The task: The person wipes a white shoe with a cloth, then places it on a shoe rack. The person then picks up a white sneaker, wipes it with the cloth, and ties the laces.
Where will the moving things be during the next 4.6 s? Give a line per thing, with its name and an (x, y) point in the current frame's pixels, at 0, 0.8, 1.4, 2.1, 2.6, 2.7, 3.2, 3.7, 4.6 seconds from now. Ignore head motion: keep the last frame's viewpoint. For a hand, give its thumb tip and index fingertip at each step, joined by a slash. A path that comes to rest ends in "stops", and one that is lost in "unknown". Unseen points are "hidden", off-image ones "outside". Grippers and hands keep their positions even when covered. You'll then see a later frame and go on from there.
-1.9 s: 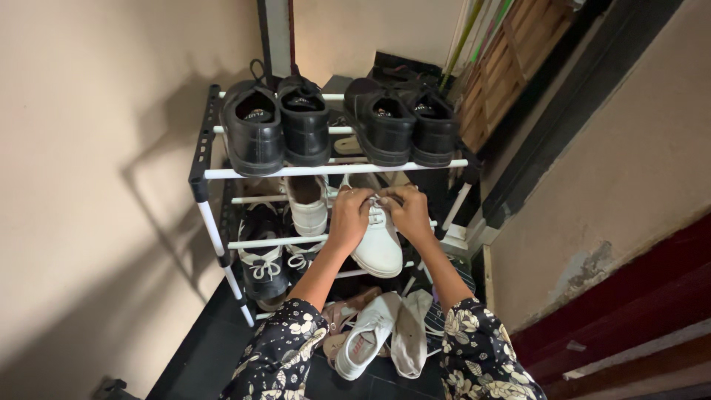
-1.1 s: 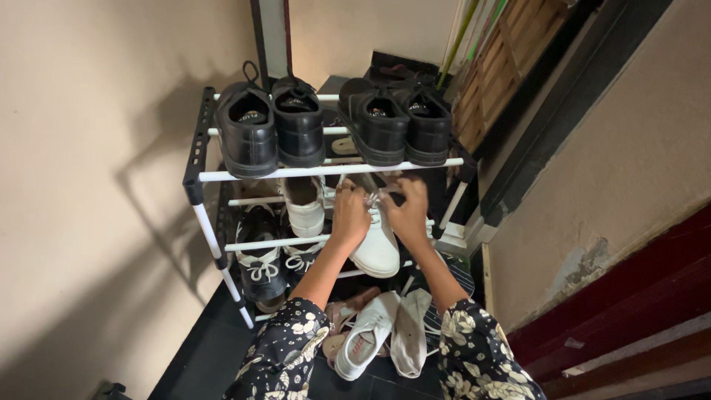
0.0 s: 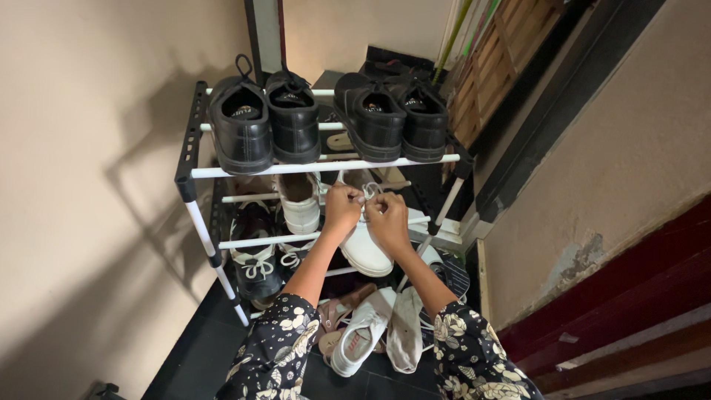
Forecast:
left hand: (361, 198)/(361, 196) (359, 197)/(360, 193) (359, 203)/(363, 197) (359, 201)/(363, 195) (359, 203)/(363, 196) (359, 203)/(362, 197) (363, 205)/(364, 199) (362, 204)/(363, 198) (366, 213)/(364, 198)
right hand: (371, 206)/(372, 205) (379, 211)/(377, 213) (384, 193)/(384, 189) (375, 197)/(379, 195) (387, 192)/(381, 194) (387, 188)/(380, 192) (379, 194)/(378, 188) (377, 192)/(380, 183) (384, 198)/(384, 196)

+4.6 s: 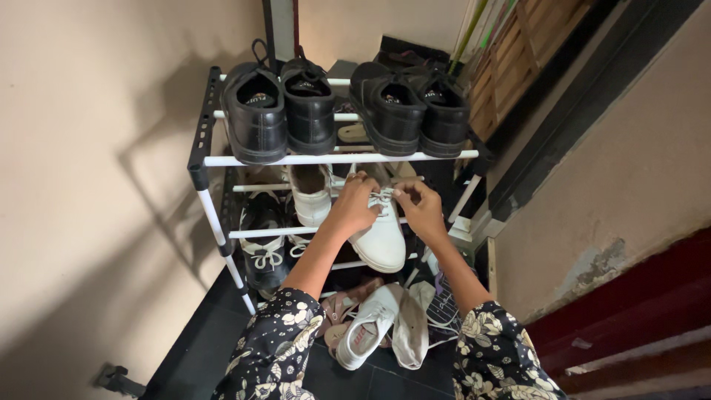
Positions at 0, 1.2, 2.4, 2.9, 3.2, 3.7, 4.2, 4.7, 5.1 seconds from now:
left hand: (378, 207)/(376, 192) (376, 200)/(375, 195) (377, 198)/(378, 190) (371, 195)/(373, 188) stops
right hand: (397, 192)/(397, 190) (402, 180)/(397, 183) (416, 182)/(414, 184) (391, 196)/(395, 195) (383, 198)/(389, 197) (382, 197)/(387, 197) (384, 196)/(386, 195) (379, 195)/(385, 195) (377, 196)/(382, 195)

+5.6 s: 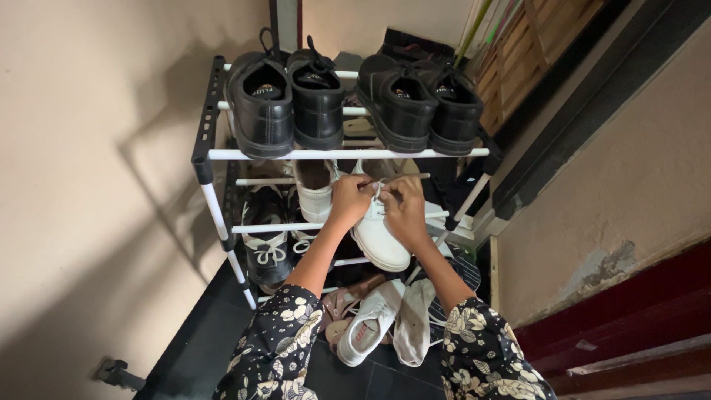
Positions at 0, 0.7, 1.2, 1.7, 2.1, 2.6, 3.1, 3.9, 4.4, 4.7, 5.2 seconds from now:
left hand: (376, 185)/(374, 181) (373, 186)/(373, 179) (366, 183)/(373, 178) (376, 188)/(378, 184) (379, 180)/(376, 180) (383, 186)/(380, 185) (377, 182)/(378, 181) (381, 184)/(377, 173) (373, 181)/(373, 181) (366, 179)/(367, 178) (361, 188)/(366, 181)
right hand: (382, 194)/(387, 193) (429, 177)/(427, 176) (459, 174)/(454, 172) (391, 196)/(398, 193) (390, 200)/(395, 194) (405, 181)/(406, 183) (407, 182)/(413, 186) (386, 189)/(390, 182) (389, 191)/(392, 186) (392, 188)/(394, 181) (397, 184)/(395, 182)

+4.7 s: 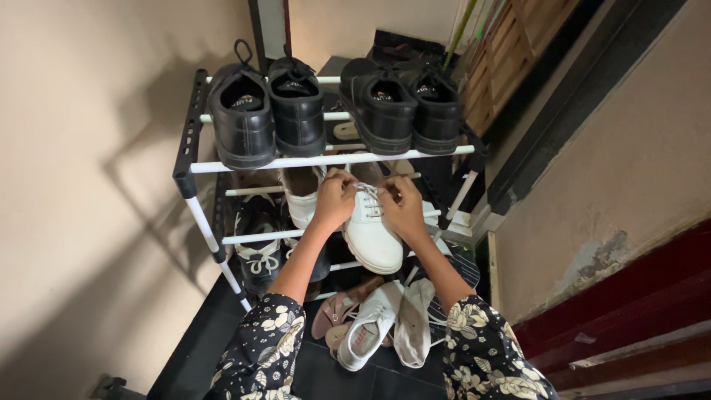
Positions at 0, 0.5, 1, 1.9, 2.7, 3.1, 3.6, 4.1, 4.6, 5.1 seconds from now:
left hand: (354, 184)/(355, 183) (349, 193)/(354, 186) (349, 190)/(349, 189) (378, 178)/(367, 195) (371, 191)/(374, 193) (379, 200)/(371, 196) (369, 192)/(368, 192) (366, 191)/(372, 187) (369, 194)/(375, 189) (370, 191)/(371, 182)
right hand: (379, 191)/(382, 184) (385, 187)/(384, 186) (387, 188)/(388, 188) (384, 193)/(387, 186) (421, 188)/(422, 197) (417, 182)/(413, 187) (425, 179)/(423, 184) (425, 179)/(419, 179) (392, 181)/(386, 182) (381, 189)/(380, 186)

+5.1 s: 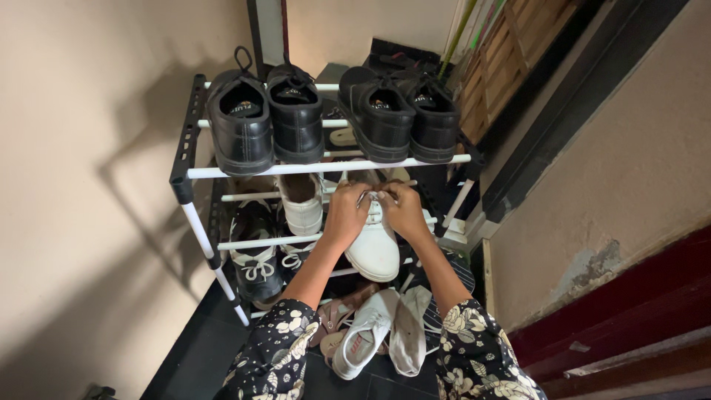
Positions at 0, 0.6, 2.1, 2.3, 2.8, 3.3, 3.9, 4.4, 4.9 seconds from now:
right hand: (379, 194)/(379, 191) (376, 207)/(379, 205) (393, 217)/(397, 217) (394, 216)/(396, 215) (383, 199)/(384, 198) (398, 182)/(391, 181) (400, 183)/(395, 174) (382, 194)/(379, 186) (384, 198)/(381, 188)

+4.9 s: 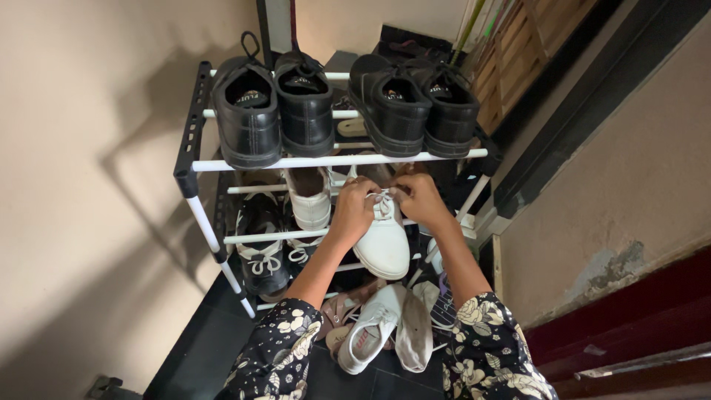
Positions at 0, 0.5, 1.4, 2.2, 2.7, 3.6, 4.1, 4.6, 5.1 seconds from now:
right hand: (394, 193)/(390, 183) (392, 191)/(386, 182) (385, 210)/(385, 205) (374, 197)/(390, 196) (378, 203)/(381, 188) (381, 200)/(390, 172) (380, 197)/(393, 176) (381, 202)/(379, 193) (404, 196)/(405, 194)

